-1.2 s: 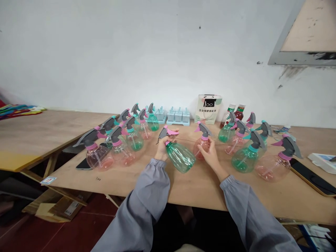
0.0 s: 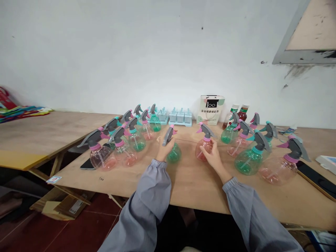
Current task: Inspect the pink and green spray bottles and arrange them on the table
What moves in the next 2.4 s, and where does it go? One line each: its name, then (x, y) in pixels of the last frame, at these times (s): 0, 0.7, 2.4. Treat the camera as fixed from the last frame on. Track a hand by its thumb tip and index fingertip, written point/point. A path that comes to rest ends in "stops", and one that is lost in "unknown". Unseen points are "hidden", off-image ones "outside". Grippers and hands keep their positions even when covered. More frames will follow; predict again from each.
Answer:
green spray bottle with pink collar: (173, 148) (168, 135) (169, 121)
pink spray bottle with pink collar: (204, 148) (204, 148) (186, 154)
left hand: (175, 138)/(175, 134) (173, 141)/(164, 134) (189, 139)/(188, 134)
right hand: (201, 146)/(208, 138) (200, 146)/(208, 139) (249, 151)/(269, 147)

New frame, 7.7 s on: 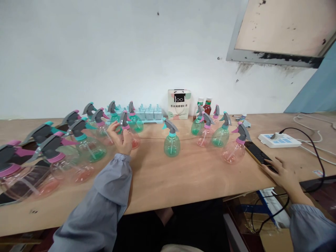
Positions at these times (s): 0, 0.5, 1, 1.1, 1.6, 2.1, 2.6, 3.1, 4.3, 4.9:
green spray bottle with teal collar: (172, 143) (172, 143) (172, 143) (172, 143) (173, 143) (154, 154) (150, 154) (151, 159) (143, 156) (117, 151)
pink spray bottle with pink collar: (234, 150) (234, 150) (234, 150) (234, 150) (234, 150) (209, 151) (178, 143) (181, 143) stops
left hand: (125, 131)/(119, 124) (124, 131)/(118, 124) (124, 132)/(119, 125) (129, 134)/(123, 126) (181, 134)/(168, 122) (157, 136)/(157, 130) (143, 141)/(146, 137) (147, 143)/(149, 139) (144, 141)/(148, 136) (121, 134)/(117, 134)

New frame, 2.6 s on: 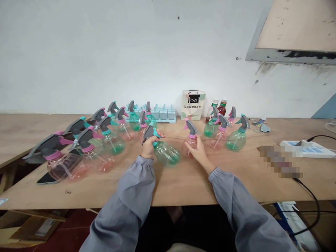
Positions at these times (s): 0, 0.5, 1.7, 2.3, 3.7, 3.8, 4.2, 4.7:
green spray bottle with teal collar: (165, 152) (166, 157) (159, 153) (135, 147) (136, 143) stops
pink spray bottle with pink collar: (190, 143) (192, 144) (193, 145) (194, 145) (179, 154) (178, 155) (175, 158) (167, 156)
pink spray bottle with pink collar: (218, 137) (218, 137) (218, 137) (218, 137) (218, 137) (218, 137) (219, 137) (198, 142)
left hand: (160, 139)/(162, 135) (163, 142)/(165, 137) (161, 139)/(165, 134) (140, 131)/(136, 131) (188, 139)/(182, 129) unknown
right hand: (185, 143)/(191, 134) (187, 144)/(193, 135) (188, 144)/(193, 136) (188, 144)/(193, 135) (191, 152)/(192, 140) (207, 144)/(213, 134) (214, 136)/(225, 131) (194, 144)/(202, 134)

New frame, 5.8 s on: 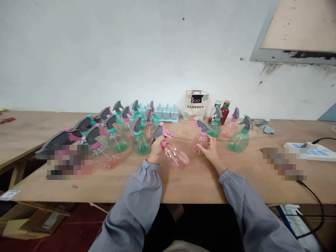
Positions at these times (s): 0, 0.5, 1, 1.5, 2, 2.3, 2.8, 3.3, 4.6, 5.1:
pink spray bottle with pink collar: (174, 155) (152, 158) (130, 161) (128, 156) stops
pink spray bottle with pink collar: (201, 141) (201, 141) (201, 142) (201, 141) (196, 146) (181, 152) (172, 153) (169, 161) (172, 157) (169, 151)
green spray bottle with teal collar: (215, 126) (215, 126) (215, 126) (215, 126) (215, 126) (215, 126) (205, 134) (197, 142) stops
right hand: (197, 144)/(205, 134) (197, 144)/(205, 134) (197, 144)/(205, 134) (198, 144)/(205, 135) (191, 149)/(201, 139) (182, 156)/(188, 143) unknown

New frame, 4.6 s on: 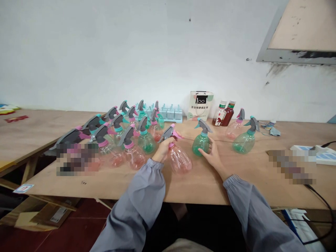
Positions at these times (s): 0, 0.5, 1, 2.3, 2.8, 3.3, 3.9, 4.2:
pink spray bottle with pink collar: (179, 157) (176, 151) (176, 149) (176, 118) stops
green spray bottle with teal collar: (202, 143) (202, 142) (202, 143) (198, 145) (177, 152) (175, 161) (177, 163) (178, 162)
green spray bottle with teal collar: (245, 141) (245, 141) (245, 141) (245, 141) (245, 141) (226, 141) (207, 142) (207, 143)
left hand: (177, 141)/(177, 138) (178, 138)/(177, 135) (181, 155)/(168, 139) (195, 135)/(188, 123) (180, 134)/(180, 130) (174, 141)/(177, 137) (178, 144)/(181, 140) (178, 143)/(182, 139)
right hand: (199, 149)/(207, 137) (199, 149)/(207, 137) (199, 149)/(207, 137) (193, 151)/(202, 139) (229, 139)/(248, 132) unknown

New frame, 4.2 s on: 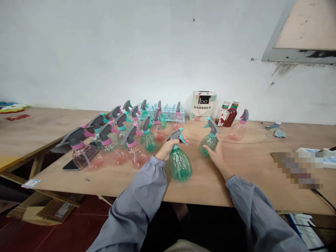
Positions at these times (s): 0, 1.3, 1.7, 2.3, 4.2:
green spray bottle with teal collar: (180, 162) (176, 138) (175, 133) (176, 131) (177, 128)
green spray bottle with teal collar: (209, 143) (246, 142) (256, 138) (256, 138) (225, 140)
pink spray bottle with pink collar: (238, 129) (238, 129) (238, 129) (238, 130) (184, 162)
left hand: (180, 143)/(184, 139) (180, 123)/(181, 120) (179, 119)/(179, 118) (182, 124)/(173, 114) (180, 142)/(181, 136)
right hand: (203, 145)/(214, 135) (238, 142)/(254, 137) (253, 139)/(274, 133) (243, 116)/(244, 112) (222, 140)/(230, 133)

